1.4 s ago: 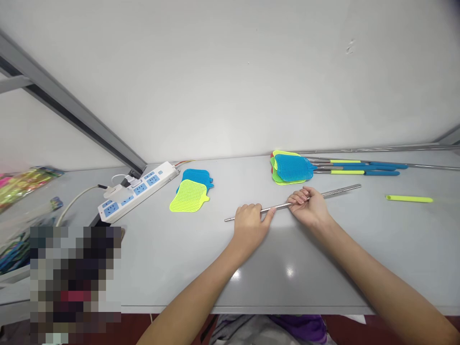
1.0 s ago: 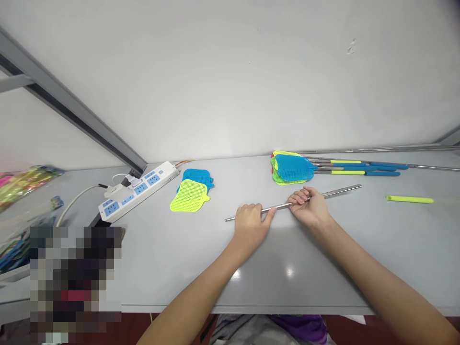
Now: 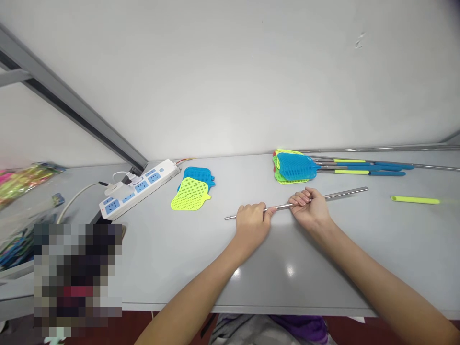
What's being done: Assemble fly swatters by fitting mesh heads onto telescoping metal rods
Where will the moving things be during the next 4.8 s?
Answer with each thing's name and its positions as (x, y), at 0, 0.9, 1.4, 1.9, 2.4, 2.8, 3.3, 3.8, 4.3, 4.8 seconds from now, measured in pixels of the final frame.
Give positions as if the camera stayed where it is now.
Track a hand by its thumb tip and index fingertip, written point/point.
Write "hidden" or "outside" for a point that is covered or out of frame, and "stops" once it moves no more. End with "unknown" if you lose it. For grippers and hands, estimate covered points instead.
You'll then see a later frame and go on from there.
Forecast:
telescoping metal rod: (289, 205) (289, 205) (289, 205) (286, 209) (287, 212) (286, 214) (285, 212) (292, 206) (303, 199) (305, 200)
right hand: (304, 188)/(311, 198) (304, 188)/(311, 197) (304, 188)/(310, 198) (301, 190)/(308, 202) (304, 193)/(309, 208) (302, 195)/(308, 210) (300, 192)/(305, 208) (308, 185)/(312, 198) (318, 180)/(324, 190) (319, 181)/(327, 190)

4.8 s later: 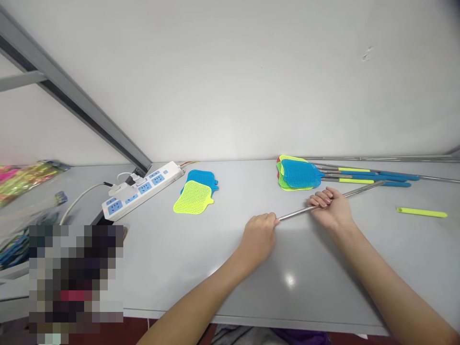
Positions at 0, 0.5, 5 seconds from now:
telescoping metal rod: (310, 208) (309, 210) (290, 204)

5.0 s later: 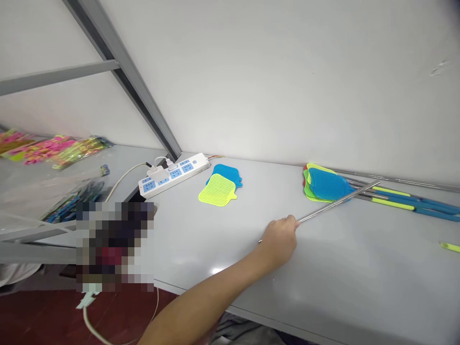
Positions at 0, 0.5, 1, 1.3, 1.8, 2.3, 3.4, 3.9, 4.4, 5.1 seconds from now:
telescoping metal rod: (318, 212) (317, 211) (317, 207) (333, 216) (318, 210) (326, 219) (321, 223) (339, 222) (357, 220) (366, 226)
left hand: (295, 225)/(294, 233) (296, 224)/(294, 232) (295, 221)/(294, 230) (303, 224)/(301, 233) (291, 214)/(282, 221) (298, 223)/(286, 229) (287, 231)/(292, 233) (303, 227)/(300, 234) (302, 223)/(297, 230) (301, 243)/(304, 252)

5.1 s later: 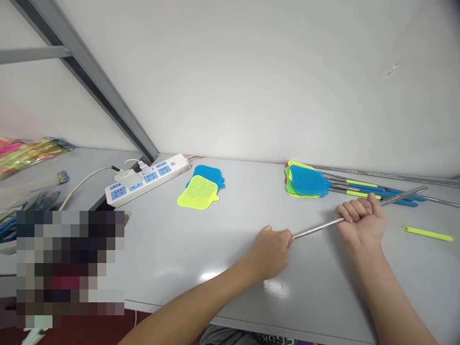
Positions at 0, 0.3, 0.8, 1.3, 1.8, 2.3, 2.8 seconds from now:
telescoping metal rod: (342, 219) (342, 220) (333, 220) (330, 221) (335, 220) (341, 221) (337, 222)
left hand: (284, 242)/(287, 251) (279, 247)/(288, 252) (281, 246)/(288, 253) (280, 245)/(287, 252) (292, 235)/(296, 247) (292, 232)/(283, 245) (289, 231)/(282, 244)
right hand: (366, 197)/(368, 214) (367, 197)/(366, 217) (352, 199)/(353, 218) (346, 200)/(348, 218) (354, 201)/(360, 218) (362, 203)/(367, 219) (357, 207)/(356, 224)

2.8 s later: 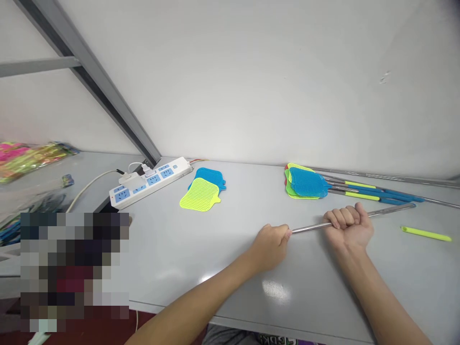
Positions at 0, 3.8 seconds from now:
telescoping metal rod: (336, 222) (322, 225)
left hand: (289, 232)/(282, 245) (295, 242)/(293, 253)

